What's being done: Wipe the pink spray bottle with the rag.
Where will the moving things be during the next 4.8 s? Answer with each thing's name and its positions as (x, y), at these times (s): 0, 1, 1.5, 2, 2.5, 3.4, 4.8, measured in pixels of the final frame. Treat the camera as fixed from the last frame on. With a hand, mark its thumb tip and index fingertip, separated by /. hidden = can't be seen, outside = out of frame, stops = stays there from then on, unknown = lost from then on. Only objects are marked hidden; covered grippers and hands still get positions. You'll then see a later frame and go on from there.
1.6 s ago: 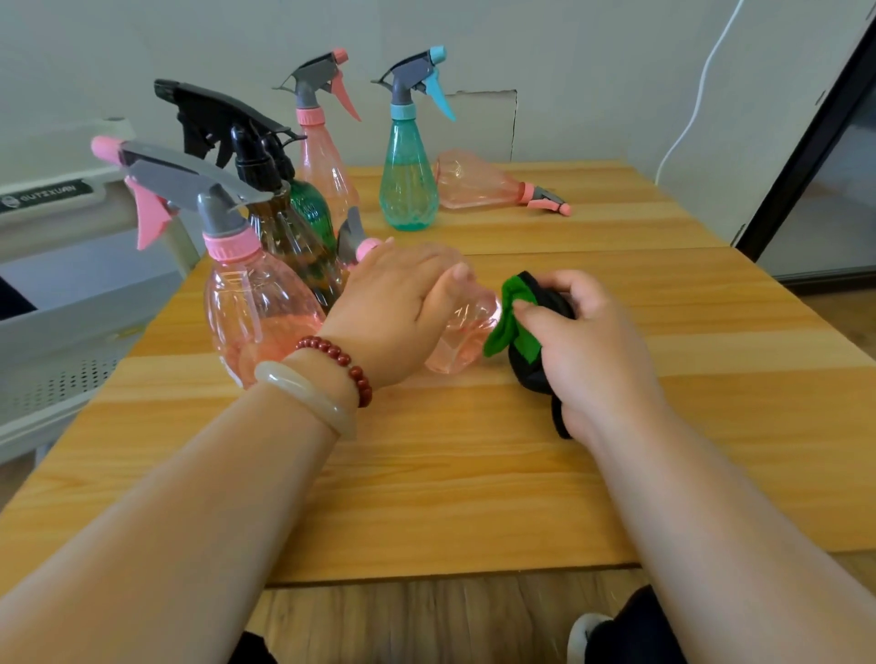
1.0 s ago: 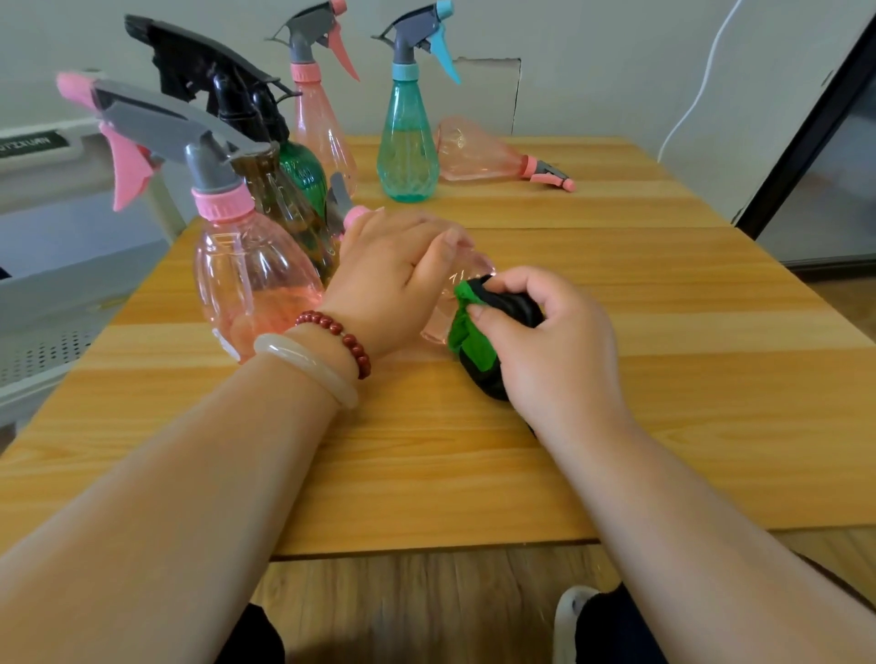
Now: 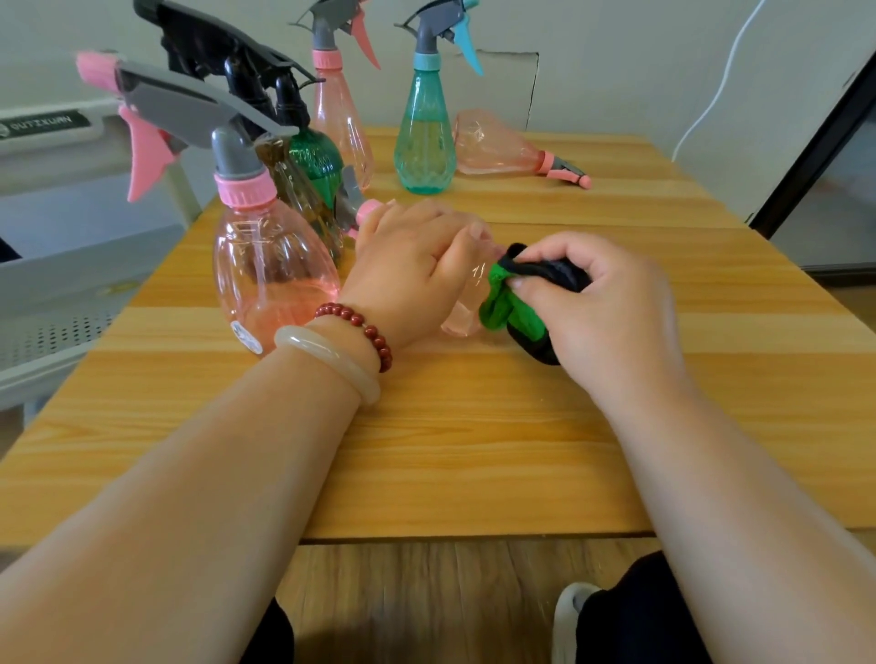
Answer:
green and black rag: (523, 304) (515, 314) (512, 318) (521, 300) (522, 286) (483, 337) (498, 330)
left hand: (468, 219)/(489, 239) (463, 221)/(487, 241) (464, 223)/(488, 247) (461, 222)/(485, 245) (462, 223)/(485, 241) (467, 204)/(485, 249) (458, 207)/(466, 248)
right hand: (503, 277)/(512, 267) (505, 282)/(511, 281) (510, 291)/(508, 286) (523, 270)/(517, 262) (514, 249)/(526, 242) (479, 322)/(471, 312) (507, 301)/(505, 297)

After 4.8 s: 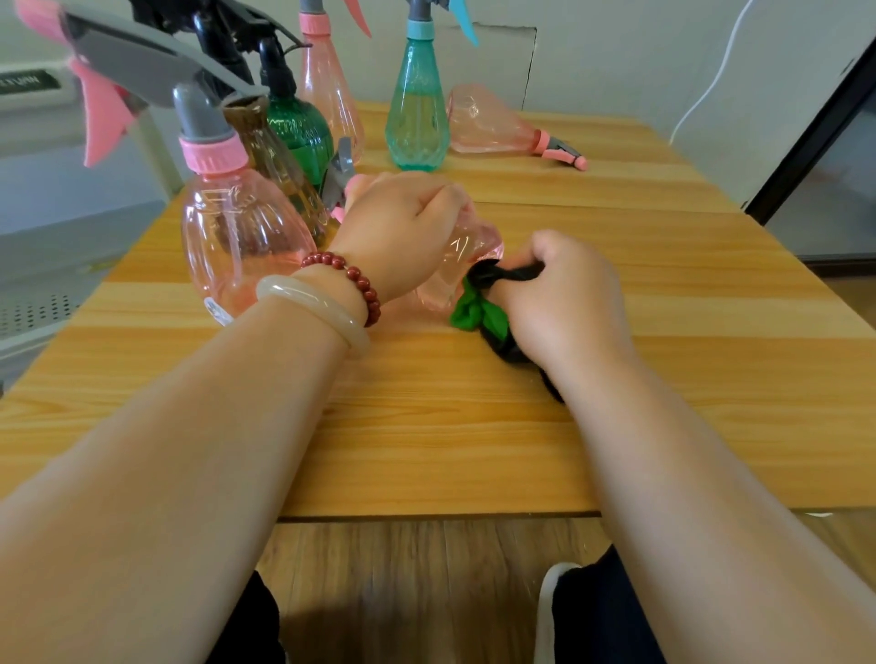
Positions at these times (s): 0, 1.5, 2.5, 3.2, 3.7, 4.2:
pink spray bottle with light pink trigger: (433, 249) (438, 257) (447, 238) (421, 181) (398, 149) (380, 124)
green and black rag: (487, 309) (506, 289) (514, 259) stops
left hand: (449, 181)/(457, 226) (449, 187)/(467, 233) (445, 216)/(402, 219) (462, 228)/(403, 124) unknown
right hand: (498, 280)/(496, 276) (527, 279)/(514, 272) (458, 254)/(494, 240) (482, 288)/(511, 214) (511, 286)/(505, 225) (542, 281)/(513, 218)

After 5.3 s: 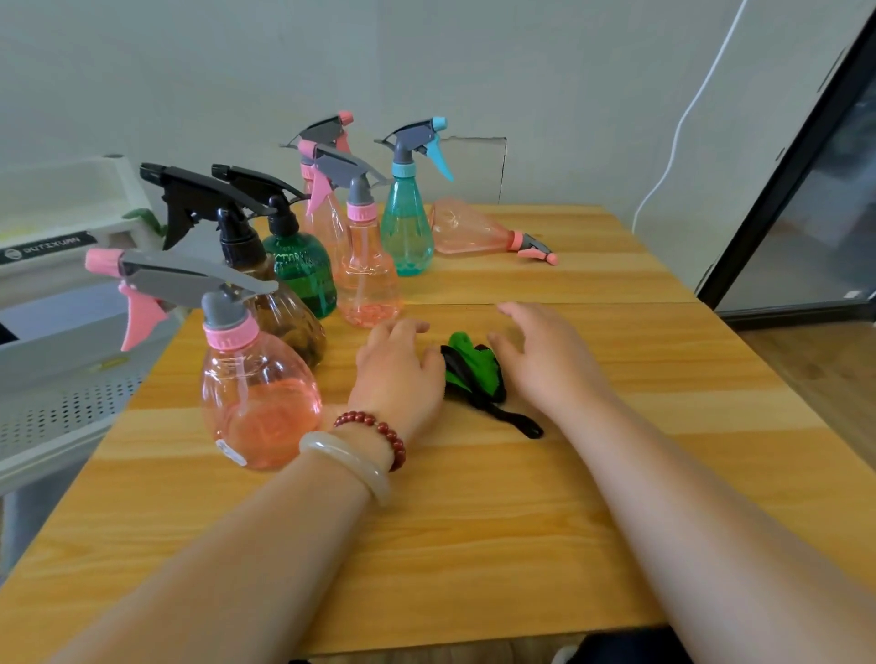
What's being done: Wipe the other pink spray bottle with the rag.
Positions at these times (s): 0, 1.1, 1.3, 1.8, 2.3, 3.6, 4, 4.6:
pink spray bottle with coral trigger: (482, 233) (481, 241) (473, 242) (483, 251) (467, 236) (405, 332) (406, 330) (407, 340)
green and black rag: (474, 372) (474, 372) (474, 372) (474, 372) (474, 372) (459, 358) (463, 351) (533, 259)
left hand: (432, 343)/(425, 319) (475, 316)/(473, 313) (476, 318)/(474, 317) (474, 321)/(476, 322) (440, 316)/(431, 281) (440, 322)/(380, 280) (436, 330)/(389, 280) (428, 234)/(376, 173)
right hand: (491, 329)/(495, 297) (491, 284)/(502, 235) (486, 279)/(495, 242) (509, 287)/(503, 262) (521, 286)/(516, 279) (449, 369)/(453, 317) (471, 361)/(457, 333) (513, 239)/(525, 238)

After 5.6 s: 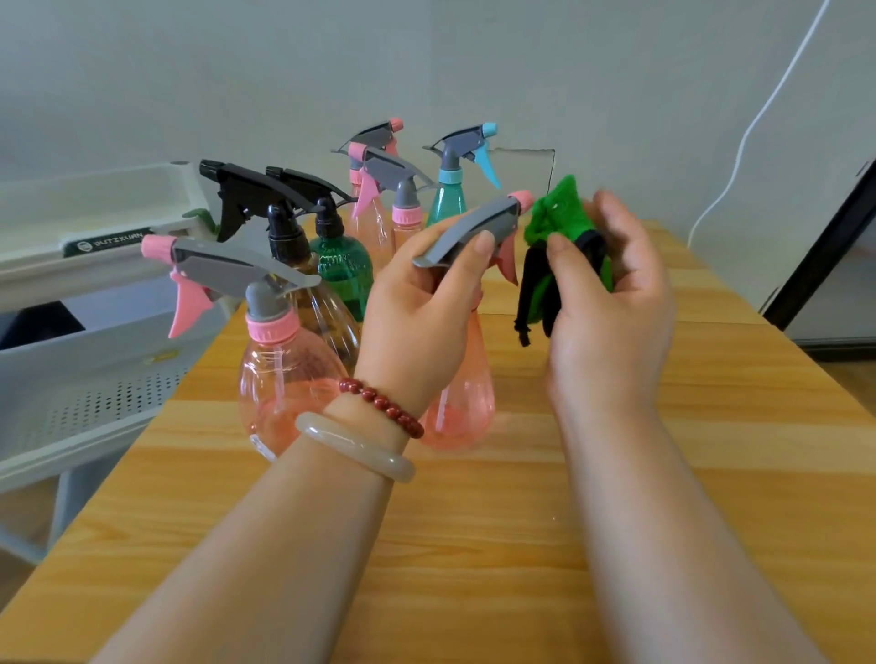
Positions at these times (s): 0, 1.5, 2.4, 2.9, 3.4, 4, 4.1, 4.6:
pink spray bottle with coral trigger: (457, 349) (430, 385) (417, 379) (434, 397) (432, 389) (424, 383) stops
green and black rag: (557, 246) (484, 290) (483, 330) (501, 300) (497, 342) (538, 307) stops
left hand: (484, 233)/(500, 210) (448, 255)/(463, 234) (423, 247)/(436, 222) (460, 264)/(474, 237) (446, 254)/(454, 230) (453, 268)/(430, 225) (449, 268)/(427, 225) (450, 265)/(458, 208)
right hand: (559, 233)/(593, 194) (490, 268)/(487, 250) (483, 305)/(478, 288) (506, 264)/(506, 246) (497, 308)/(491, 291) (549, 268)/(553, 251) (545, 265)/(552, 248) (558, 266)/(551, 246)

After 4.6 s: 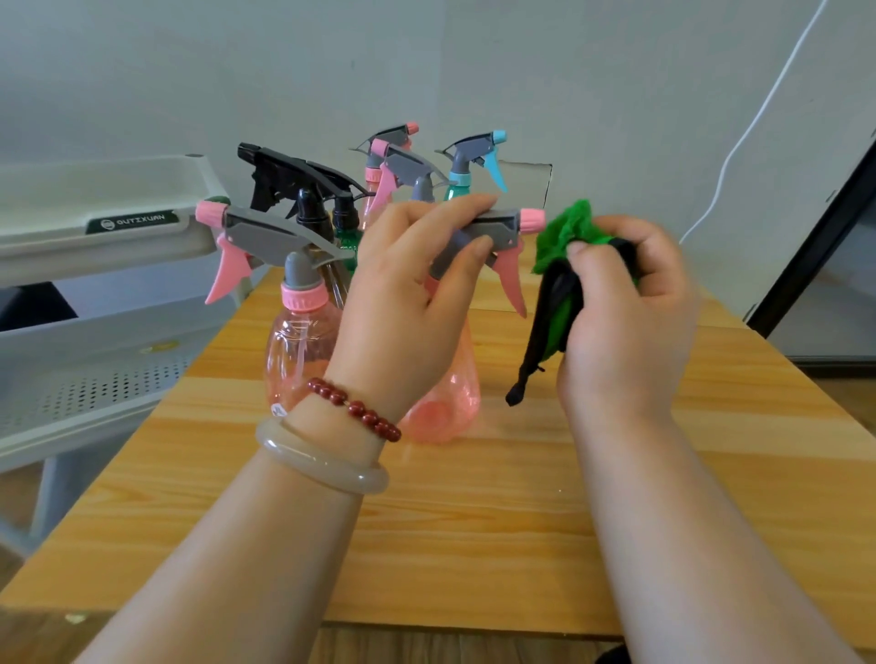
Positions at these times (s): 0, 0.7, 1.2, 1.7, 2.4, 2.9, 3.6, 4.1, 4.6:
pink spray bottle with coral trigger: (449, 345) (452, 345) (451, 344) (452, 347) (453, 348) (460, 359) (459, 362) (450, 358) (439, 354)
green and black rag: (561, 271) (513, 305) (513, 327) (514, 259) (583, 286) (569, 249) (505, 259) (483, 255) (459, 269)
left hand: (480, 240)/(488, 191) (472, 240)/(480, 197) (475, 240)/(481, 197) (477, 243)/(483, 197) (463, 247)/(474, 187) (483, 240)/(485, 197) (456, 230)/(495, 209) (443, 229)/(484, 210) (423, 225)/(470, 211)
right hand: (576, 244)/(574, 222) (522, 279)/(513, 280) (530, 296)/(505, 307) (520, 212)/(509, 188) (624, 230)/(589, 251) (580, 226)/(585, 206) (529, 257)/(524, 222) (493, 280)/(486, 234) (479, 285)/(460, 248)

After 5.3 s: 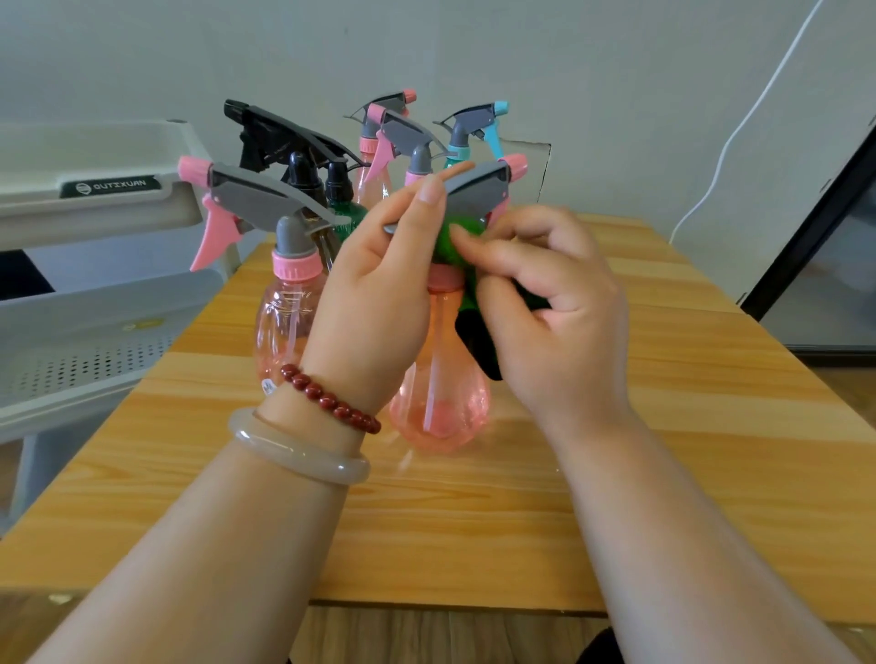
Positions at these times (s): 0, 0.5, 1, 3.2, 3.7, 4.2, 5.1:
pink spray bottle with coral trigger: (442, 329) (436, 321) (454, 323) hidden (454, 311) (458, 309) (461, 320)
green and black rag: (468, 260) (456, 302) (496, 305) (494, 297) (501, 316) (511, 309) (549, 273)
left hand: (430, 189)/(483, 181) (427, 179)/(462, 161) (454, 239)/(488, 228) unknown
right hand: (480, 257)/(457, 234) (469, 298)/(433, 283) (506, 273)/(494, 258) (480, 225)/(473, 210) (469, 231)/(465, 229) (514, 214)/(506, 211) (585, 174)/(582, 166)

